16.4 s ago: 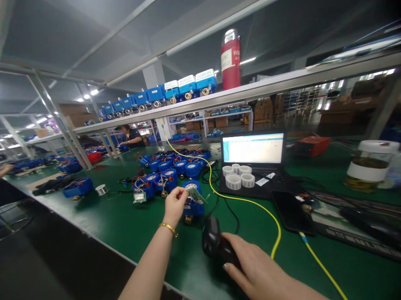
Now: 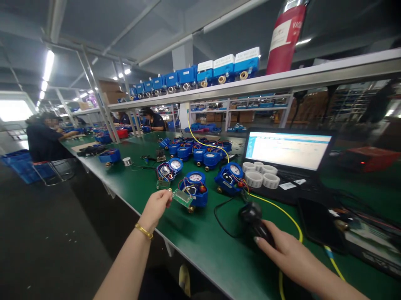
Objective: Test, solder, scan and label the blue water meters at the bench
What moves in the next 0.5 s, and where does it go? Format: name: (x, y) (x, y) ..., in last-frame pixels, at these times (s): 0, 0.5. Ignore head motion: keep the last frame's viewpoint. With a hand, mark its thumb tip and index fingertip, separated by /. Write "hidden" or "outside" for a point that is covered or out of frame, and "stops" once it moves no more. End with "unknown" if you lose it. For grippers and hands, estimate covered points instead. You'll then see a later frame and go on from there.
black barcode scanner: (257, 227) (203, 228)
right hand: (257, 236)/(255, 227) (206, 241)/(203, 238)

